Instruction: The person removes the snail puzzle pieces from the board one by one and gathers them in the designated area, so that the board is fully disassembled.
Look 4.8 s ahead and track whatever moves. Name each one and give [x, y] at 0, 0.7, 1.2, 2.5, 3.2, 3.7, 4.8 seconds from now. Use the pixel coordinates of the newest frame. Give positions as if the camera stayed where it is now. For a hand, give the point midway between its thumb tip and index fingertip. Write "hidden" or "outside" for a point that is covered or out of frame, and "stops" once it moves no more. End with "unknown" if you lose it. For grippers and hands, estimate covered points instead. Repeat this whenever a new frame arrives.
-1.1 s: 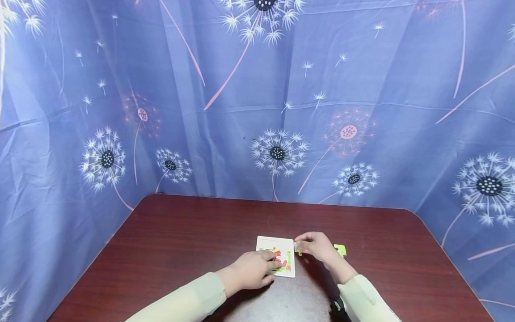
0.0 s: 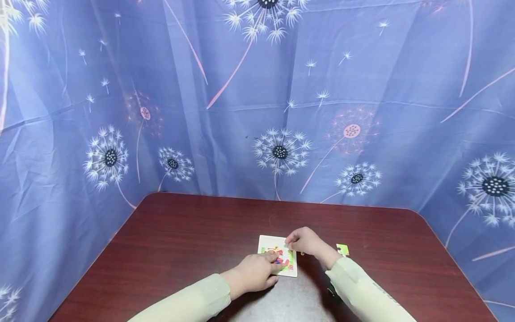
white and green puzzle piece: [288, 256] [288, 255] [289, 255] [314, 251] [334, 265] [343, 267] [345, 266]
right hand: [290, 248] [293, 252] [294, 254] [320, 247] [339, 258] [349, 261] [350, 261]

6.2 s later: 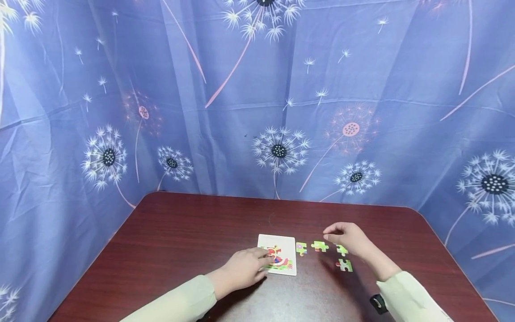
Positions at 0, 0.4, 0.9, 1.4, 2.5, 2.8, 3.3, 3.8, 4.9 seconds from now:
right hand: [328, 237] [308, 237] [291, 245] [284, 245] [280, 248] [279, 248] [280, 249] [280, 249] [284, 245]

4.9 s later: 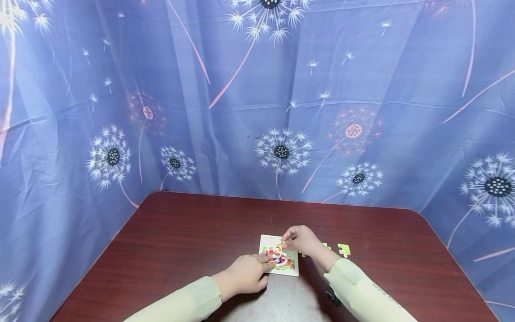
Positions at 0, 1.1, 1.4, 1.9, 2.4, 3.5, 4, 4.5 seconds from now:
orange and purple puzzle piece: [281, 251] [305, 256] [310, 256] [319, 258] [324, 260] stops
right hand: [286, 246] [311, 250] [316, 251] [324, 254] stops

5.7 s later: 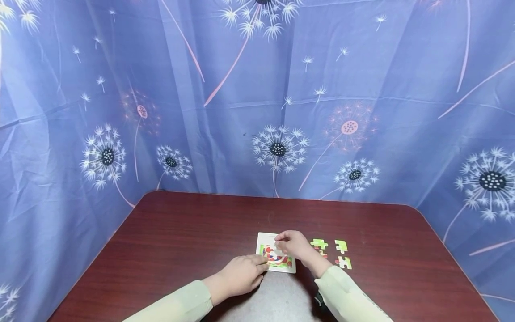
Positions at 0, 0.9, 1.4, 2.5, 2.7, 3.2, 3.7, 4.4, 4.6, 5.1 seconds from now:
green and red puzzle piece: [266, 250] [266, 250] [265, 250] [265, 249] [265, 249] [277, 245] [290, 252] [303, 258] stops
right hand: [279, 244] [272, 246] [271, 247] [272, 247] [272, 246] [284, 243] [297, 250] [309, 256] stops

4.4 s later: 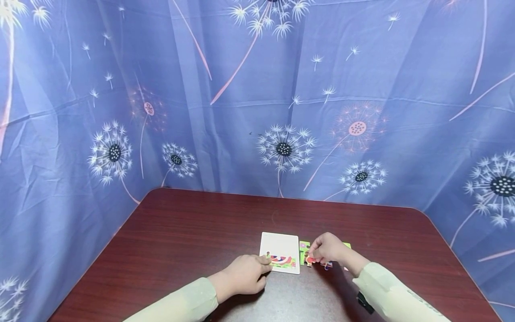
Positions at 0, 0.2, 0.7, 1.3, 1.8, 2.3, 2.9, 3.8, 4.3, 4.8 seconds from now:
right hand: [313, 258] [314, 258] [315, 256] [313, 256] [312, 255] [313, 255] [314, 256] [310, 252] [299, 248] [293, 254]

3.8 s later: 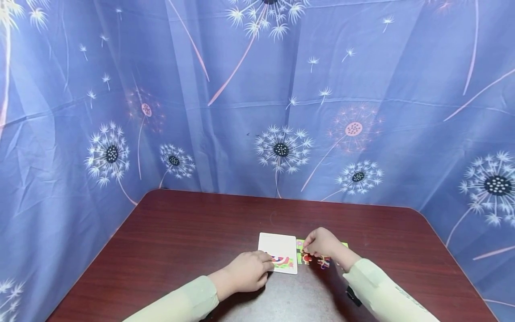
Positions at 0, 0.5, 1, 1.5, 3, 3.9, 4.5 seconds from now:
pink and green corner puzzle piece: [287, 263] [287, 263] [288, 262] [288, 263] [294, 262] [321, 266] [338, 278]
right hand: [308, 252] [297, 248] [291, 254] [290, 257] [297, 254] [323, 257] [340, 267]

